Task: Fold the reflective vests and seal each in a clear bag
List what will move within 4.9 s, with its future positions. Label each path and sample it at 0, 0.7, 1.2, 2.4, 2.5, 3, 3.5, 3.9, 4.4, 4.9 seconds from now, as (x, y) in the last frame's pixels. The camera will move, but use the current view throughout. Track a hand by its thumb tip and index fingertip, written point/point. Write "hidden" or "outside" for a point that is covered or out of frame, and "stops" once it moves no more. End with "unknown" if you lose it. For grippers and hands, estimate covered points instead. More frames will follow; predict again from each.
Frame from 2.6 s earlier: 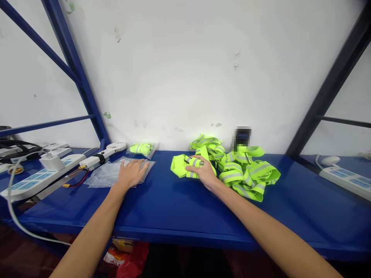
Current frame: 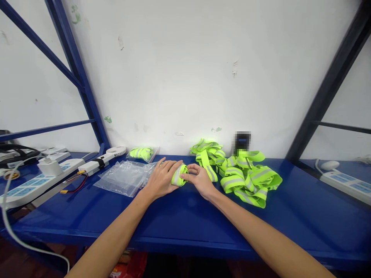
neon yellow reflective vest: (176, 175) (170, 184) stops
clear zip bag: (165, 178) (170, 183) stops
left hand: (180, 181)/(183, 162) (185, 165)/(188, 157) (183, 157)/(180, 166) (183, 159)/(182, 166) (183, 159)/(182, 165) (183, 166)/(182, 170) stops
right hand: (182, 177)/(187, 170) (186, 173)/(179, 172) (185, 175)/(187, 178) (185, 175)/(184, 176) stops

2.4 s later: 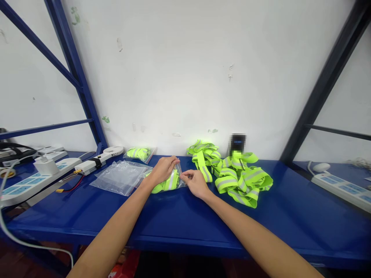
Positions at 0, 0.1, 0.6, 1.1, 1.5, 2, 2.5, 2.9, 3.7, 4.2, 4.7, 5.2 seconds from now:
left hand: (178, 160)/(178, 166) (179, 160)/(178, 166) (179, 167)/(177, 170) (178, 166)/(178, 169) (178, 166)/(178, 170) (178, 166)/(178, 169) (179, 166)/(179, 170) (181, 167)/(180, 171) (171, 155)/(171, 164) (170, 155)/(170, 165) (171, 155)/(171, 164) (158, 151)/(161, 150)
right hand: (180, 176)/(180, 177) (181, 176)/(180, 177) (181, 176)/(180, 177) (181, 175)/(180, 176) (181, 175)/(180, 177) (180, 176)/(179, 177) (181, 173)/(180, 176) (180, 170)/(180, 174) (179, 176)/(180, 178) (180, 175)/(180, 178) (183, 171)/(181, 174) (185, 167)/(183, 171)

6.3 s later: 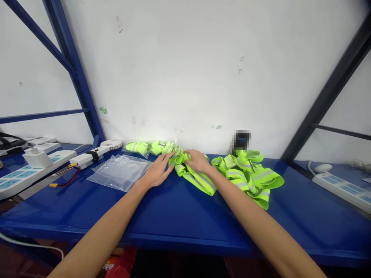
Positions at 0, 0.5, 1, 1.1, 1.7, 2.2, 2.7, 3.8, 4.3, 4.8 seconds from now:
neon yellow reflective vest: (191, 170) (185, 183) (189, 185) (186, 184) (196, 154) (187, 207) (182, 213) (182, 223) (189, 221) (184, 214)
left hand: (174, 166)/(177, 153) (173, 161)/(176, 162) (159, 150)/(157, 162) (156, 148)/(155, 161) (148, 106)/(151, 110) (179, 139)/(174, 126) (180, 164)/(176, 158) unknown
right hand: (187, 161)/(184, 153) (196, 158)/(194, 155) (192, 158)/(191, 156) (183, 167)/(181, 163) (204, 140)/(205, 118) (193, 136)/(189, 136) (193, 161)/(188, 152) (180, 174)/(179, 158) (193, 157)/(195, 160) (182, 167)/(181, 162)

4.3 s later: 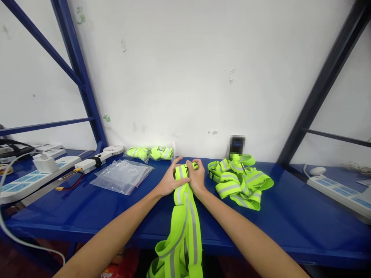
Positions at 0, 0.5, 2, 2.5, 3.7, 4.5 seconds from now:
neon yellow reflective vest: (183, 220) (178, 214) (177, 207) (182, 206) (178, 178) (177, 176)
left hand: (189, 180)/(184, 158) (176, 165)/(170, 158) (182, 178)/(180, 158) (186, 185)/(188, 172) (175, 162)/(175, 160) (171, 160)/(179, 165)
right hand: (189, 161)/(191, 164) (179, 171)/(178, 166) (189, 163)/(186, 159) (191, 164)/(189, 167) (175, 184)/(185, 152) (180, 182)/(177, 164)

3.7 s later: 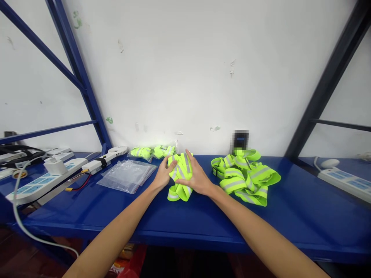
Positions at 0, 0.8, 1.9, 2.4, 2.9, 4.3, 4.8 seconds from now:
neon yellow reflective vest: (180, 175) (180, 174) (182, 173) (180, 172) (183, 175) (181, 174) (190, 165)
clear zip bag: (128, 175) (128, 175) (128, 175) (128, 175) (128, 175) (131, 176) (148, 175)
left hand: (177, 160)/(177, 158) (174, 158)/(182, 163) (172, 157)/(174, 163) (171, 158)/(176, 160) (174, 163)/(181, 160) (149, 172)/(150, 176) (169, 172)/(173, 170)
right hand: (178, 182)/(186, 150) (183, 179)/(179, 162) (177, 169)/(183, 160) (175, 175)/(182, 158) (181, 178)/(176, 163) (182, 177)/(179, 163) (190, 168)/(190, 155)

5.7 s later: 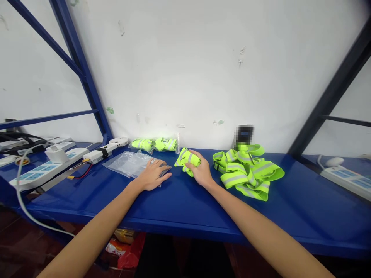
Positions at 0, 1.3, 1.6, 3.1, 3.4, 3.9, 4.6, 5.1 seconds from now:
neon yellow reflective vest: (188, 161) (183, 165) (181, 162) (186, 167) (185, 167) (183, 168) (184, 167) (180, 169)
clear zip bag: (147, 170) (153, 171) (158, 169) (154, 168) (154, 168) (152, 169) (156, 168) (157, 169)
left hand: (171, 174)/(173, 169) (165, 169)/(166, 174) (168, 163)/(169, 166) (177, 181)/(176, 159) (176, 177)/(177, 157) (174, 174)/(179, 162) (177, 178)/(174, 152) (178, 183)/(175, 154)
right hand: (189, 164)/(189, 152) (183, 168)/(181, 154) (183, 168)/(179, 154) (186, 164)/(183, 161) (187, 164)/(188, 150) (182, 165)/(186, 160) (184, 162)/(190, 156) (181, 168)/(184, 152)

